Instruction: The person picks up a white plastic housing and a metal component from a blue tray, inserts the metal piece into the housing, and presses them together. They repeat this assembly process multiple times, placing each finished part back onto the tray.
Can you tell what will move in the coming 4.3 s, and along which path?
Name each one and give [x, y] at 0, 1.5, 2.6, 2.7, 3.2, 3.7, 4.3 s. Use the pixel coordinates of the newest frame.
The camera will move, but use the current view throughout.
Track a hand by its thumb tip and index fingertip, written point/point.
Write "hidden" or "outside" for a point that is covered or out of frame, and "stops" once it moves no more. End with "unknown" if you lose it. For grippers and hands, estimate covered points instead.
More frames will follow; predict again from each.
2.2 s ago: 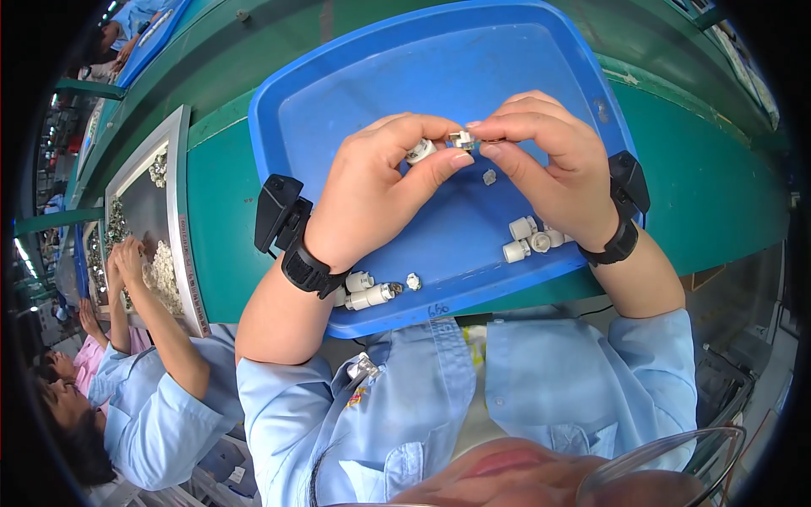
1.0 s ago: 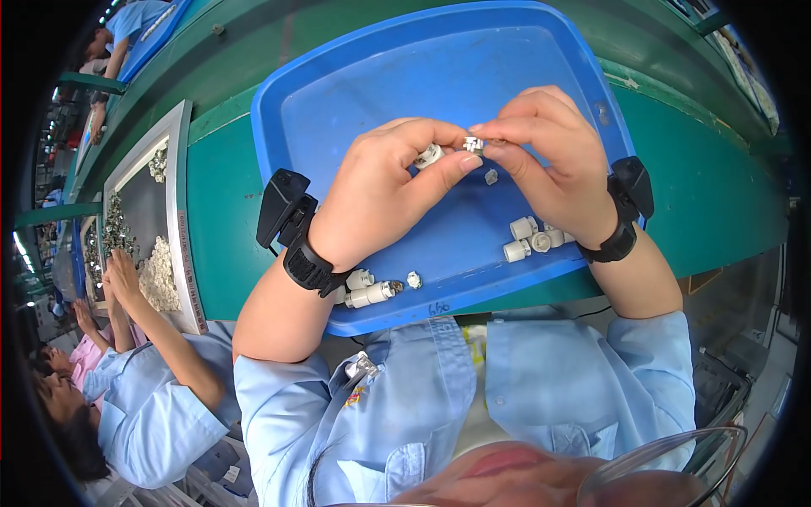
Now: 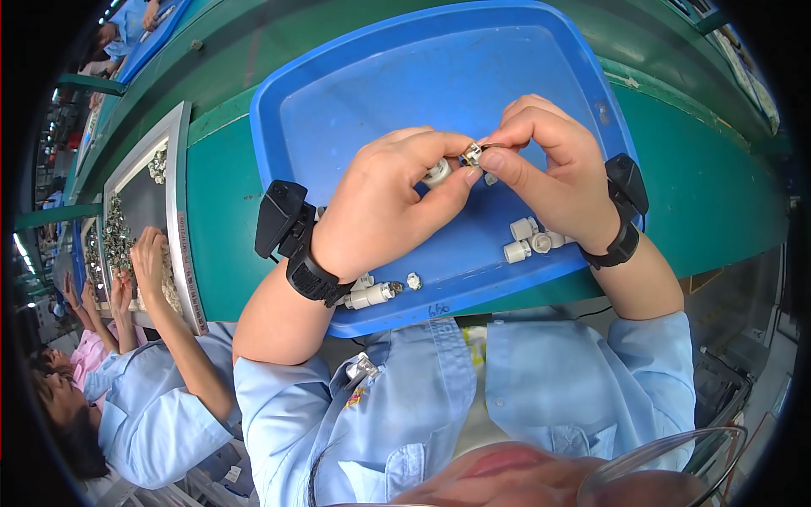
white cylindrical plastic housing: [436, 172] [450, 167] [456, 177] [456, 179] [456, 183] [449, 172] [450, 172]
metal component with white core: [474, 153] [493, 166] [484, 182] [483, 183] [483, 187] [478, 181] [480, 170]
left hand: [469, 176]/[472, 154] [459, 194]/[455, 146] [472, 205]/[456, 148] [472, 204]/[455, 151] [471, 208]/[459, 153] [469, 198]/[454, 146] [470, 198]/[454, 143]
right hand: [490, 161]/[486, 150] [498, 178]/[489, 151] [490, 190]/[486, 173] [490, 191]/[486, 174] [492, 191]/[486, 181] [495, 195]/[479, 176] [488, 183]/[485, 161]

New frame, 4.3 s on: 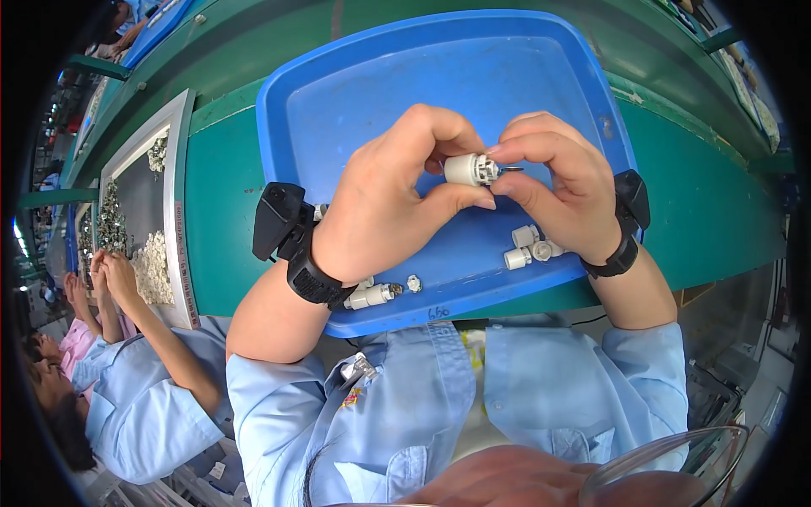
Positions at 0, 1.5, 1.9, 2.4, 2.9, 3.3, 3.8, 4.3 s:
white cylindrical plastic housing: [461, 170] [464, 172] [465, 174] [464, 164] [449, 188] [471, 200] [469, 197] [468, 194]
metal component with white core: [492, 170] [487, 177] [487, 183] [468, 179] [474, 195] [486, 206] [492, 232] [489, 204]
left hand: [479, 198]/[467, 140] [482, 202]/[471, 144] [475, 201]/[469, 148] [462, 193]/[456, 133] [465, 213]/[462, 175] [481, 225]/[469, 199] [466, 230]/[476, 223] [475, 223]/[467, 132]
right hand: [498, 183]/[497, 160] [501, 188]/[500, 170] [500, 201]/[502, 175] [507, 200]/[507, 168] [486, 200]/[480, 168] [492, 213]/[488, 178] [488, 222]/[488, 191] [485, 242]/[461, 177]

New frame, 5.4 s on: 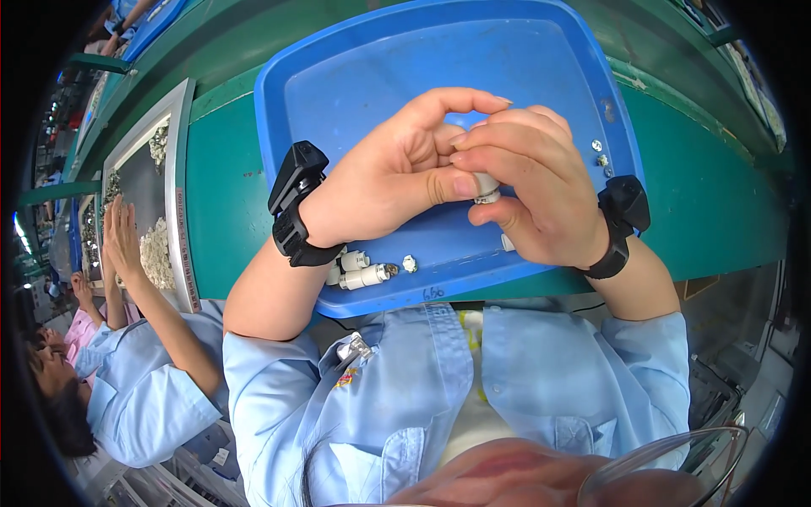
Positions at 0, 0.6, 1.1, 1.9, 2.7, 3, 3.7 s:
white cylindrical plastic housing: [484, 183] [480, 171] [481, 172] [463, 137] [466, 140] [462, 144] [472, 154]
metal component with white core: [488, 198] [484, 193] [487, 194] [489, 138] [491, 141] [488, 145] [494, 148]
left hand: [486, 188]/[499, 100] [478, 172]/[498, 87] [479, 178]/[493, 86] [468, 155]/[468, 120] [470, 165]/[461, 125] [470, 166]/[461, 131] [475, 177]/[472, 141]
right hand: [472, 226]/[466, 159] [471, 223]/[463, 142] [464, 217]/[462, 145] [489, 156]/[501, 138] [482, 165]/[497, 129] [483, 166]/[496, 138] [485, 164]/[498, 159]

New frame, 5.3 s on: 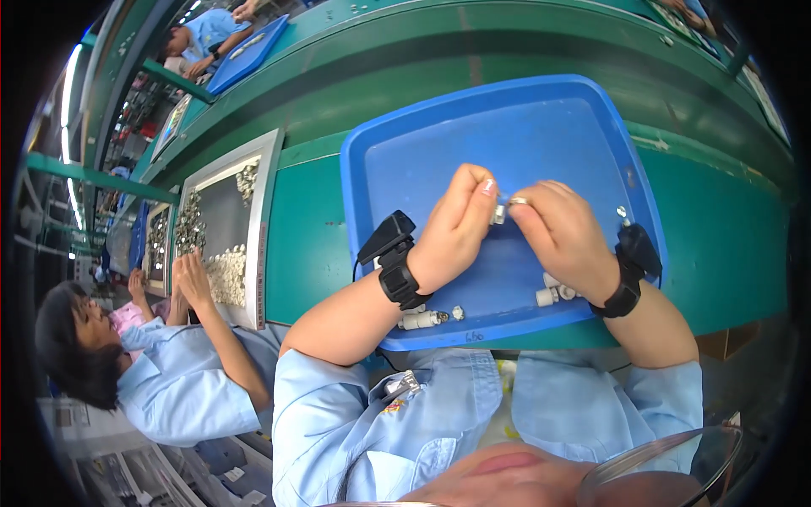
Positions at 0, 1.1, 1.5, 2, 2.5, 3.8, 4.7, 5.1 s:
white cylindrical plastic housing: [498, 214] [507, 205] [502, 197] [496, 206] [507, 218] [498, 204] [502, 225] [501, 230]
metal component with white core: [517, 202] [537, 202] [538, 207] [536, 204] hidden [528, 192] [520, 212] [517, 218]
left hand: [489, 186]/[493, 195] [498, 178]/[510, 184] [519, 203]/[521, 196] [517, 209]/[521, 205] [520, 220]/[525, 217] [496, 188]/[504, 191] [504, 207]/[513, 214] [503, 207]/[512, 219]
right hand: [515, 215]/[518, 206] [534, 214]/[526, 190] [528, 216]/[527, 200] [533, 211]/[527, 195] unknown

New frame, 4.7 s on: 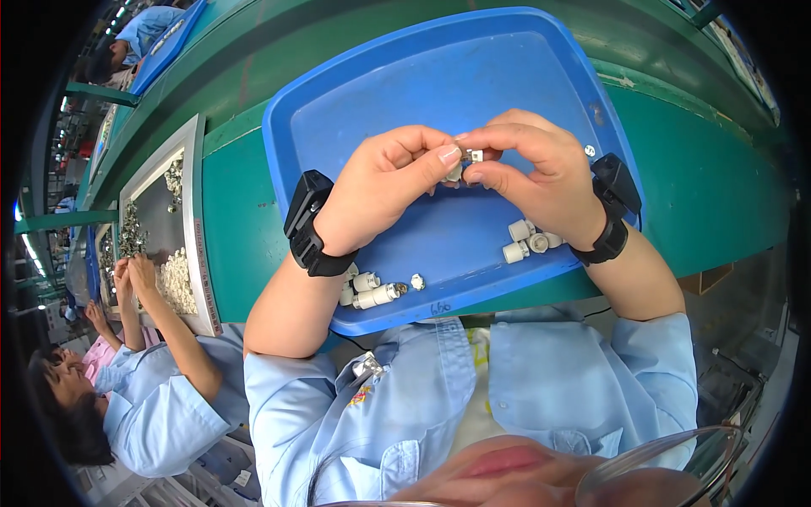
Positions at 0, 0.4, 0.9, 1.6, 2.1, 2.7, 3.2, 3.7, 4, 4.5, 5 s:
white cylindrical plastic housing: [452, 172] [452, 179] [450, 184] [454, 186] [441, 176] [435, 170] [447, 184] [446, 158] [451, 159] stops
metal component with white core: [473, 156] [469, 163] [467, 164] [470, 163] [467, 175] [471, 166] [476, 173] [488, 158] [482, 166] [477, 170] [472, 164]
left hand: [452, 151]/[464, 159] [451, 152]/[464, 164] [454, 159]/[463, 169] [455, 160]/[465, 173] [456, 176]/[468, 174] [458, 171]/[465, 170] [461, 178]/[472, 180] [449, 156]/[463, 139] [450, 170]/[463, 140] [445, 153]/[455, 151] [440, 149]/[448, 154]
right hand: [471, 177]/[465, 142] [473, 178]/[459, 138] [471, 178]/[470, 153] [473, 181]/[464, 153] [474, 192]/[464, 156] [474, 183]/[468, 157] [477, 188]/[475, 167] [490, 177]/[487, 152] [486, 178]/[484, 157] [482, 181]/[482, 158] [481, 177]/[478, 152]

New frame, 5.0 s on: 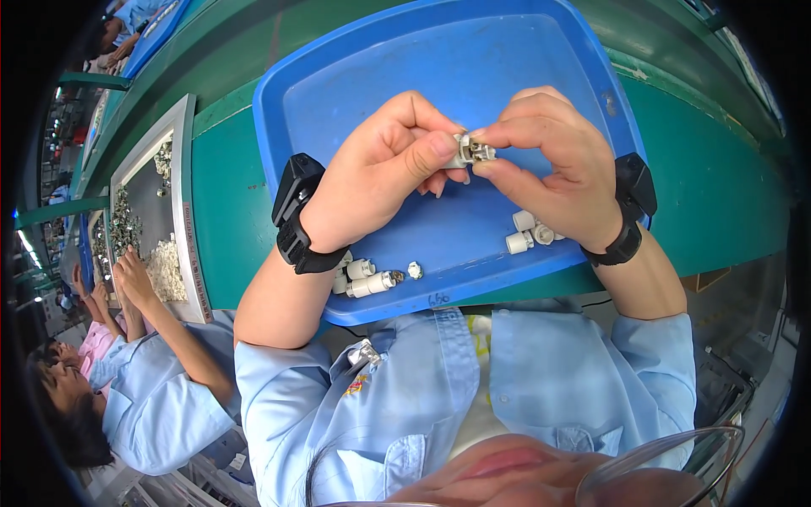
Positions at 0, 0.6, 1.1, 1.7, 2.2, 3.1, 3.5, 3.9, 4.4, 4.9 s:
white cylindrical plastic housing: [459, 151] [456, 155] [457, 157] [456, 158] [458, 157] [448, 144] hidden hidden hidden [450, 168]
metal component with white core: [480, 152] [475, 155] [475, 153] [471, 156] [476, 155] [472, 142] [478, 159] [480, 158] [478, 155] [468, 166]
left hand: [446, 134]/[454, 140] [449, 131]/[449, 139] [446, 130]/[445, 138] [449, 127]/[448, 141] [448, 130]/[449, 139] [462, 143]/[453, 140] [464, 153]/[458, 150] [466, 152]/[460, 151] [467, 154]/[464, 148] [453, 137]/[454, 143]
right hand: [489, 166]/[488, 140] [484, 174]/[481, 144] [485, 174]/[474, 139] [482, 178]/[476, 148] [483, 173]/[483, 144] [482, 163]/[475, 133] [483, 169]/[479, 146] [482, 177]/[480, 149] [482, 180]/[481, 152] [477, 184]/[481, 162]

